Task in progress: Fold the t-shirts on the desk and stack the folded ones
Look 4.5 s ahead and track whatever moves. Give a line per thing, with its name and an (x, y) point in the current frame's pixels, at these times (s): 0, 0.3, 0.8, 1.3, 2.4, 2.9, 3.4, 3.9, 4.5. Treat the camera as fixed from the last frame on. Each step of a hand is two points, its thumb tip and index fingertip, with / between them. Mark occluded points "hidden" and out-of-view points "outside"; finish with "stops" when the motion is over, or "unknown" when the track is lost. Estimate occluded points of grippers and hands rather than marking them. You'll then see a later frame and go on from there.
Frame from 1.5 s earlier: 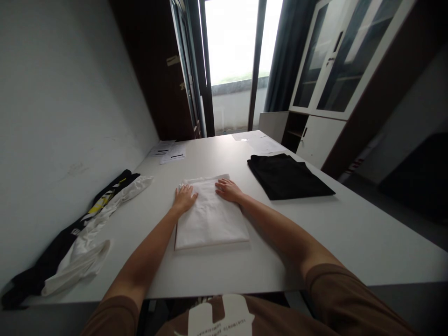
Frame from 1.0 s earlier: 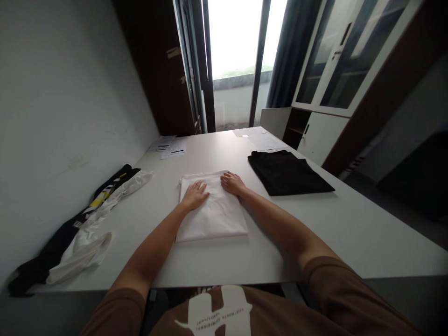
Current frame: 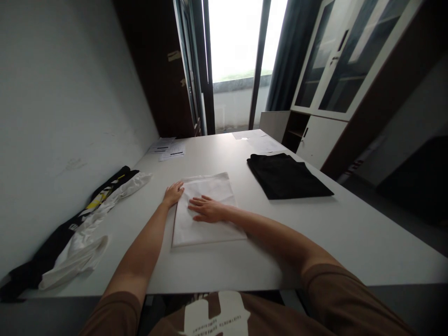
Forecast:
left hand: (183, 188)/(184, 183) (183, 188)/(184, 184) (184, 189)/(184, 184) (183, 189)/(185, 184) (238, 251)/(249, 232) (226, 241)/(235, 228) (219, 248)/(231, 235) (218, 229)/(224, 212) (226, 252)/(235, 226)
right hand: (195, 219)/(188, 207) (195, 221)/(188, 207) (193, 236)/(181, 221) (208, 197)/(206, 187) (224, 186)/(220, 180) stops

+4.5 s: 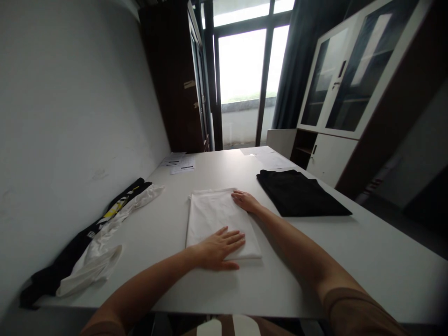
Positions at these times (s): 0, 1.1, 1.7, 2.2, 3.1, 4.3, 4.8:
left hand: (240, 270)/(248, 242) (201, 212)/(201, 203) (192, 208)/(190, 203) (195, 209)/(192, 202) (209, 218)/(213, 212) (198, 205)/(197, 198) (197, 201)/(195, 195)

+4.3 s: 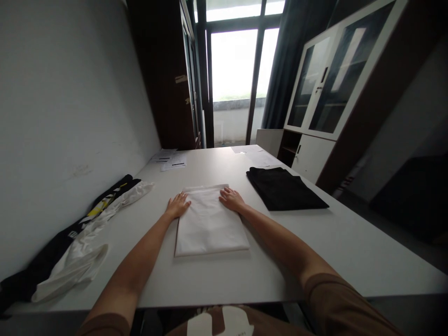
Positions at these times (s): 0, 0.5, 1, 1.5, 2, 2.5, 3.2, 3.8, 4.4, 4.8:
left hand: (190, 202)/(188, 194) (189, 198)/(186, 192) (195, 203)/(196, 197) (206, 209)/(206, 200) (200, 206)/(201, 198) (197, 203)/(194, 195) (186, 200)/(189, 196) (187, 201)/(190, 196) (194, 204)/(196, 198) (219, 220)/(220, 209)
right hand: (220, 198)/(220, 193) (220, 199)/(219, 193) (216, 204)/(213, 197) (219, 198)/(219, 193) (209, 206)/(207, 197) (218, 198)/(219, 191) (204, 224)/(196, 214) (210, 208)/(207, 199) (221, 198)/(220, 192) (221, 198)/(220, 192)

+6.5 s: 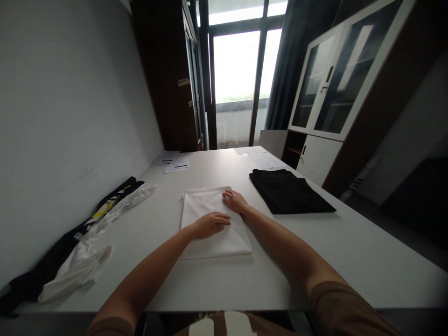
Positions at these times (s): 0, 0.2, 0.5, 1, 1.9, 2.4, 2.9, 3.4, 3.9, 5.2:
left hand: (225, 228)/(233, 225) (223, 226)/(231, 224) (220, 221)/(227, 218) (214, 216)/(218, 209) unknown

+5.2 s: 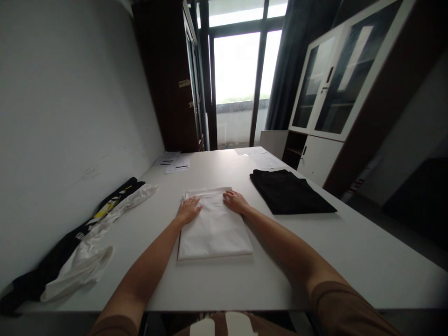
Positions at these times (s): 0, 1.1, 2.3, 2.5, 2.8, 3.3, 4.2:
left hand: (201, 206)/(200, 199) (200, 206)/(200, 200) (189, 200)/(186, 197) (194, 202)/(192, 198) (205, 211)/(204, 202) (210, 214)/(211, 205) (193, 203)/(195, 198)
right hand: (224, 201)/(223, 195) (224, 201)/(223, 195) (225, 200)/(224, 195) (225, 200)/(224, 195) (225, 200)/(224, 195) (225, 200)/(224, 195) (213, 215)/(206, 207)

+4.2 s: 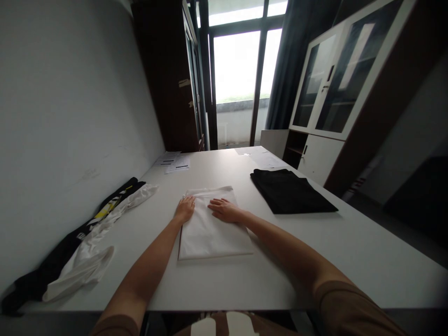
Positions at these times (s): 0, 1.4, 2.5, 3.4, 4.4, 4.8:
left hand: (194, 203)/(196, 198) (202, 209)/(200, 201) stops
right hand: (214, 214)/(207, 207) (219, 203)/(219, 197) stops

